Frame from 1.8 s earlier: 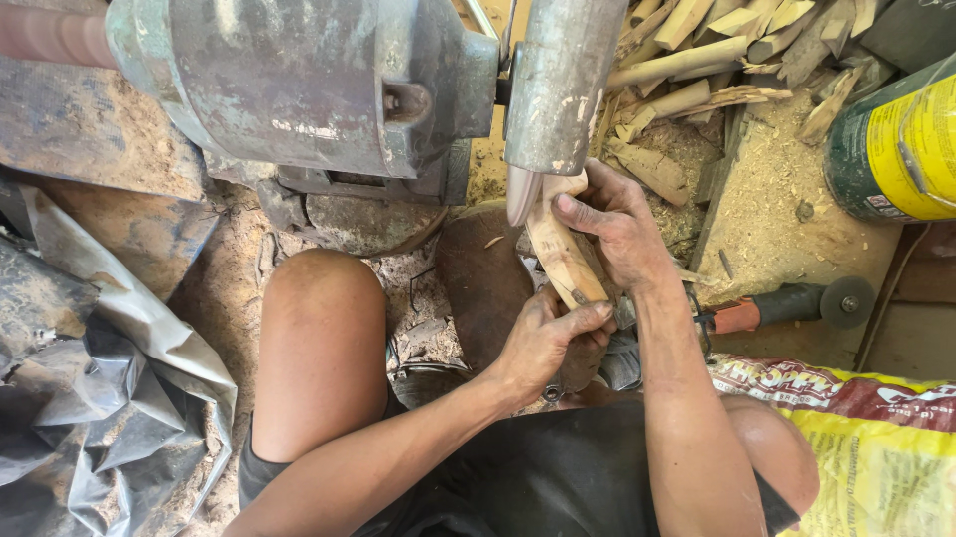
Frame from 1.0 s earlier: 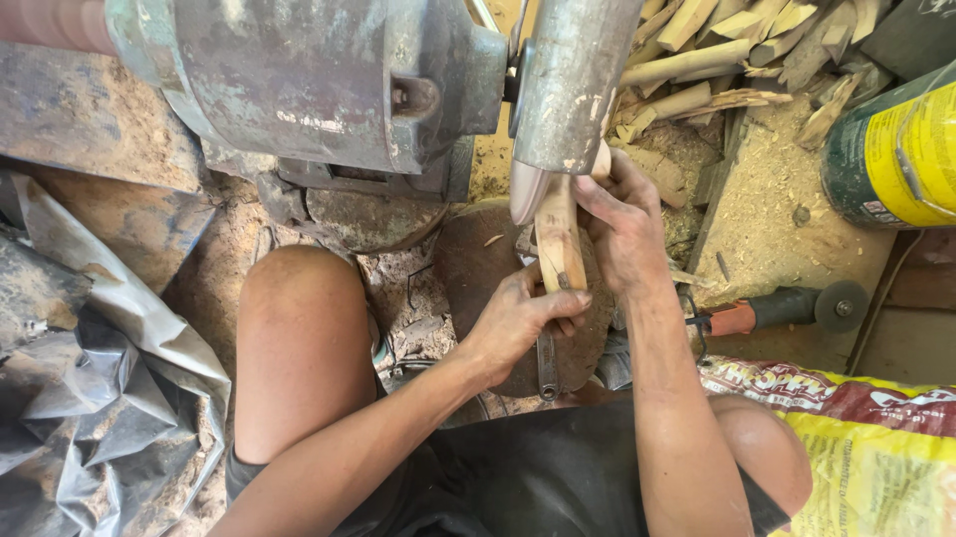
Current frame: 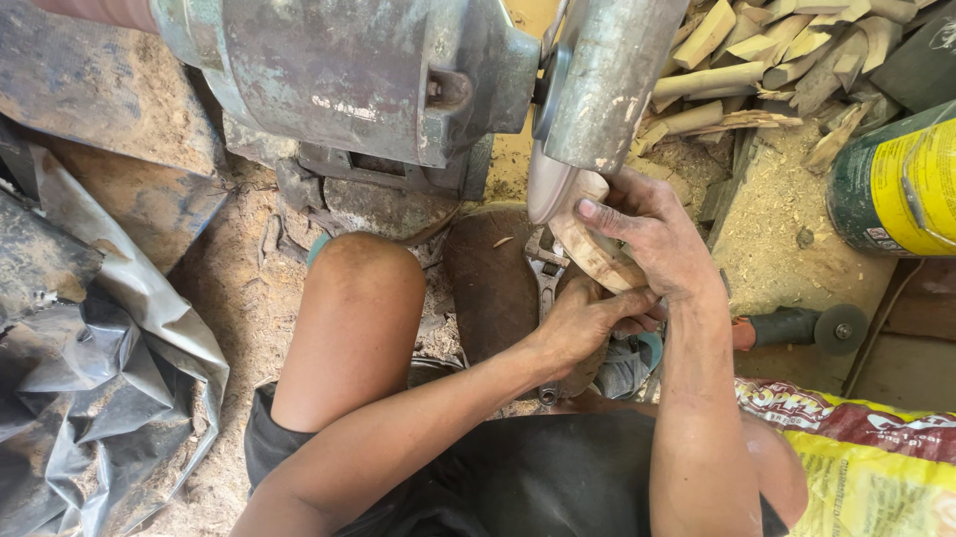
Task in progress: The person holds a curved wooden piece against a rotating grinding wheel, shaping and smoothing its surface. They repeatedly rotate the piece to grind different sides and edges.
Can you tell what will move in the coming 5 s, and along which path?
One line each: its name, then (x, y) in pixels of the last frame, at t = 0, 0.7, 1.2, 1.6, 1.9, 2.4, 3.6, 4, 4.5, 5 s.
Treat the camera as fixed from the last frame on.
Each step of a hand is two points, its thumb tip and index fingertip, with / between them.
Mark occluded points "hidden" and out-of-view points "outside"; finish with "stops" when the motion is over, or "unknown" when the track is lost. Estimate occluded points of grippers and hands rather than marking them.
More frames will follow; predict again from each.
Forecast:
curved wooden handle piece: (589, 242) (570, 242) (561, 224) (558, 209) (589, 200) (599, 222) (571, 183) (570, 204) (579, 224) (601, 235)
left hand: (647, 294)/(658, 298) (606, 309)/(604, 311) (580, 294)/(574, 298) (568, 277)/(567, 276) (557, 280)/(540, 249) (568, 307)/(559, 284) (573, 248)/(572, 257) (584, 272)/(584, 284) (624, 293)/(617, 313) (677, 298)/(670, 319)
right hand: (579, 209)/(570, 177) (580, 185)/(573, 162) (587, 167)/(578, 151) (592, 155)/(585, 139) (656, 173)/(643, 139) (632, 222)/(643, 163) (577, 172)/(570, 155) (574, 192)/(564, 177) (581, 221)/(576, 216) (608, 241)/(602, 205)

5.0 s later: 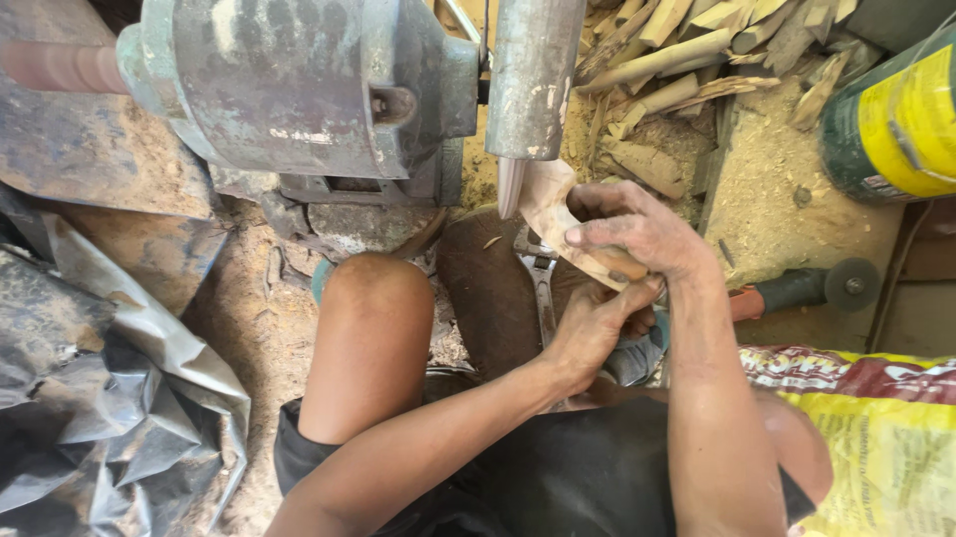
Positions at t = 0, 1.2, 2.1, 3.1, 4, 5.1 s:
curved wooden handle piece: (571, 233) (483, 311) (548, 244) (537, 204) (525, 230) (541, 215)
left hand: (650, 286)/(648, 308) (424, 257)/(445, 233) (542, 326)/(539, 281) (536, 247)/(540, 218) (525, 287)/(533, 262) (545, 264)/(543, 235)
right hand: (578, 238)/(571, 203) (530, 373)/(495, 336) (565, 273)/(556, 240) (556, 157)/(551, 137) (537, 198)/(543, 149) (561, 176)/(549, 137)

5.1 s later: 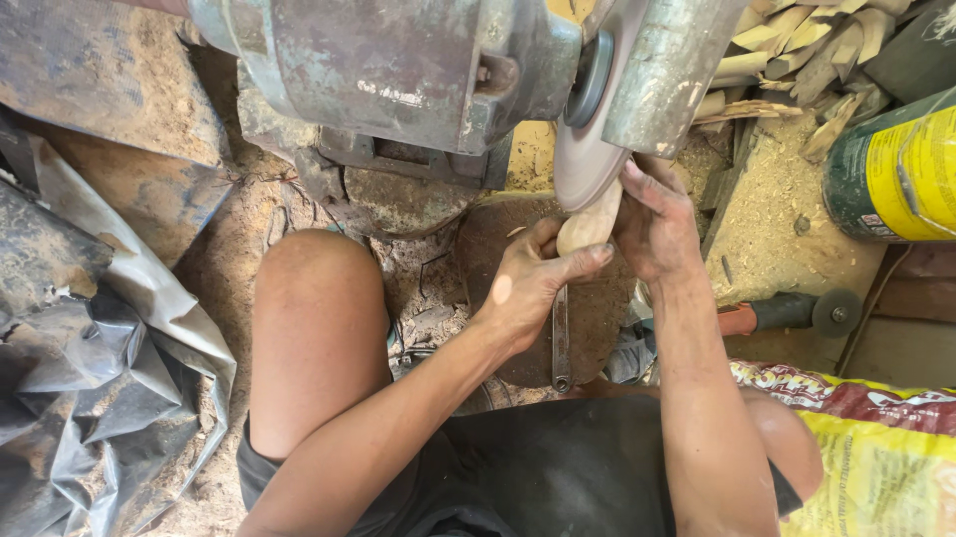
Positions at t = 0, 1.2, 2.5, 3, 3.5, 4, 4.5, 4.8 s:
curved wooden handle piece: (599, 206) (596, 187) (589, 202) (591, 243) (599, 254) (581, 284) (599, 246) (595, 229)
left hand: (603, 254)/(591, 226) (598, 229)/(590, 203) (589, 254)/(582, 232) (580, 329)/(587, 285) (589, 329)/(589, 270) (570, 264)/(574, 273) (576, 306)/(562, 252) (570, 282)/(555, 226)
right hand: (630, 168)/(614, 129) (621, 138)/(600, 128) (608, 159)/(597, 141) (616, 208)/(594, 190) (629, 219)/(611, 202) (613, 295)/(582, 261) (623, 269)/(628, 196) (624, 253)/(629, 181)

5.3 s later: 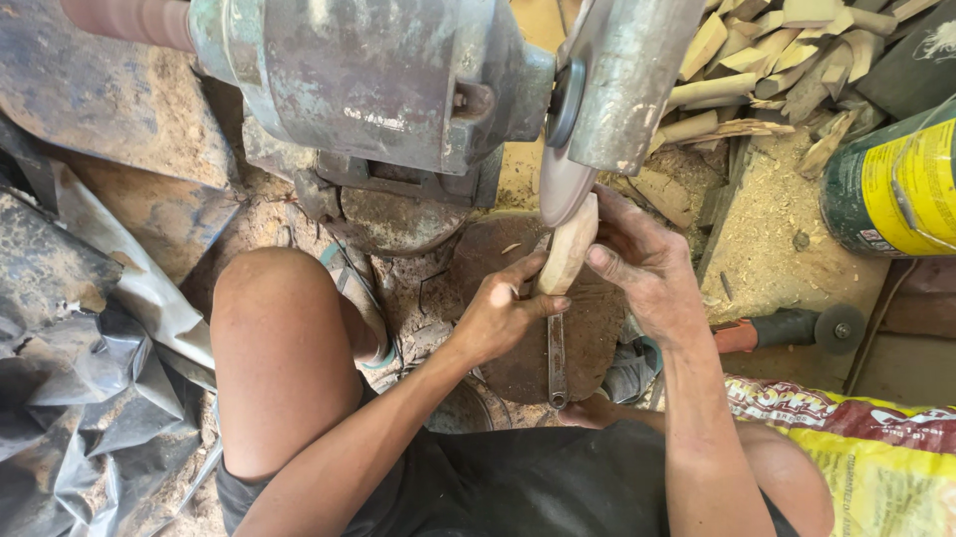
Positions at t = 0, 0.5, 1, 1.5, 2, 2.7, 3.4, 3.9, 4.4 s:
curved wooden handle piece: (571, 243) (576, 245) (580, 257) (579, 252) (604, 271) (548, 305) (554, 303) (575, 301) (596, 259)
left hand: (567, 305)/(555, 257) (587, 309)/(582, 267) (588, 298)/(591, 278) (584, 271)/(592, 272) (579, 326)/(560, 275) (524, 279)/(542, 273) (531, 296)/(545, 286) (545, 307)/(568, 287) (581, 335)/(566, 275)
right hand: (587, 256)/(593, 190) (587, 239)/(592, 181) (598, 216)/(596, 179) (599, 195)/(593, 181) (656, 225)/(629, 202) (605, 316)/(578, 315) (583, 335)/(569, 320) (604, 291)/(586, 242) (632, 259)/(630, 215)

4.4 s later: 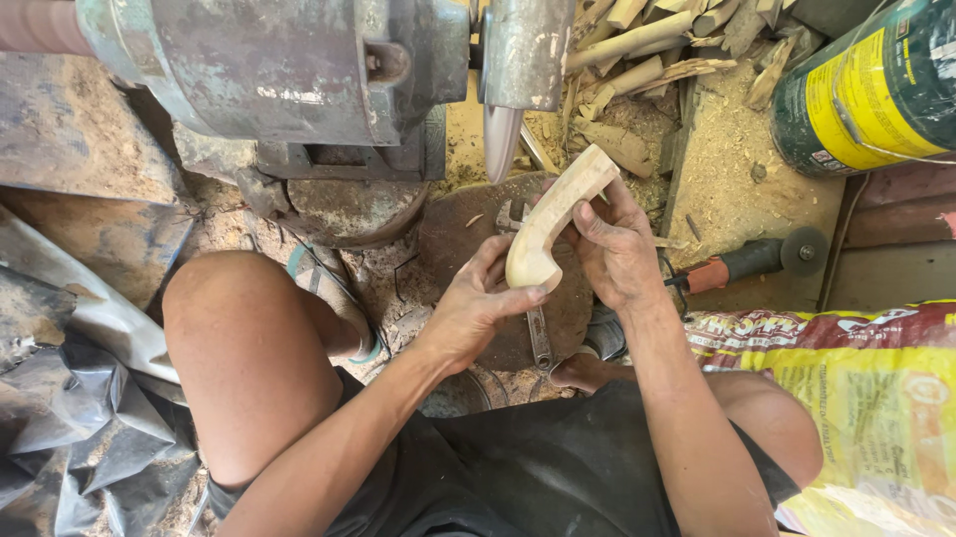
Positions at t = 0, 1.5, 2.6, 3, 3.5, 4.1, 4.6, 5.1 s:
curved wooden handle piece: (550, 215) (519, 180) (523, 175) (513, 186) (501, 200) (532, 191) (529, 178) (524, 177)
left hand: (542, 293)/(525, 237) (504, 218)/(514, 208) (495, 205)/(505, 193) (481, 210)/(496, 206) (465, 238)/(482, 237) (502, 240)/(505, 221) (500, 205)/(510, 196) (487, 200)/(505, 198)
right hand: (583, 209)/(578, 166) (530, 161)/(545, 114) (538, 153)/(563, 99) (524, 166)/(545, 120) (505, 199)/(523, 152) (541, 188)/(548, 145) (546, 157)/(543, 122) (534, 153)/(535, 120)

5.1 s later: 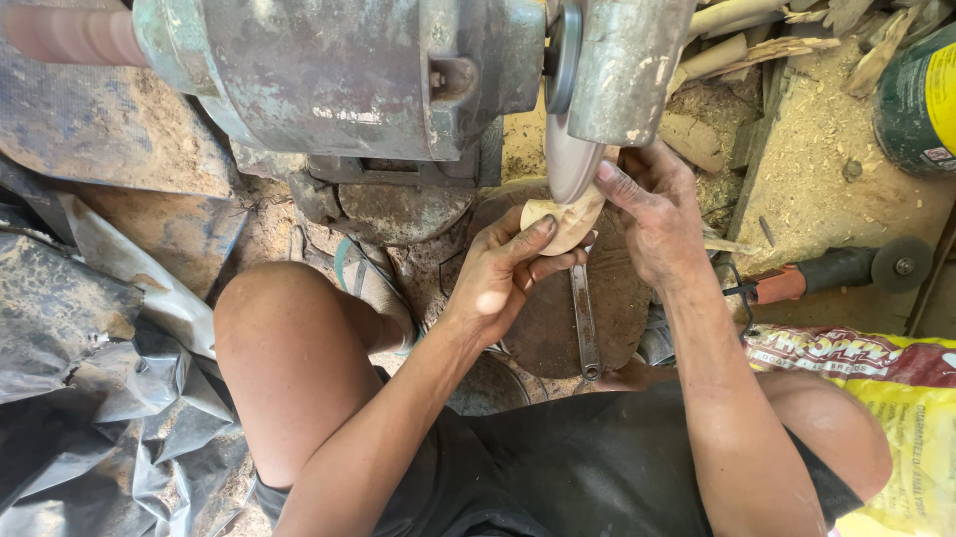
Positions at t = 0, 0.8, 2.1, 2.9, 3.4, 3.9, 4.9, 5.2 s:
curved wooden handle piece: (586, 194) (584, 240) (600, 179) (579, 204) (566, 240) (600, 214) (589, 195) (583, 204)
left hand: (544, 218)/(562, 213) (498, 256)/(550, 275) (553, 213)/(574, 201) (534, 238)/(554, 218) (516, 284)/(537, 274) (552, 269)/(540, 230) (544, 222)/(567, 213) (535, 239)/(548, 221)
right hand: (601, 171)/(602, 128) (593, 238)/(592, 204) (630, 142)/(617, 106) (599, 173)/(597, 142) (578, 245)/(575, 218) (628, 216)/(623, 170) (618, 163)/(607, 135) (602, 187)/(601, 149)

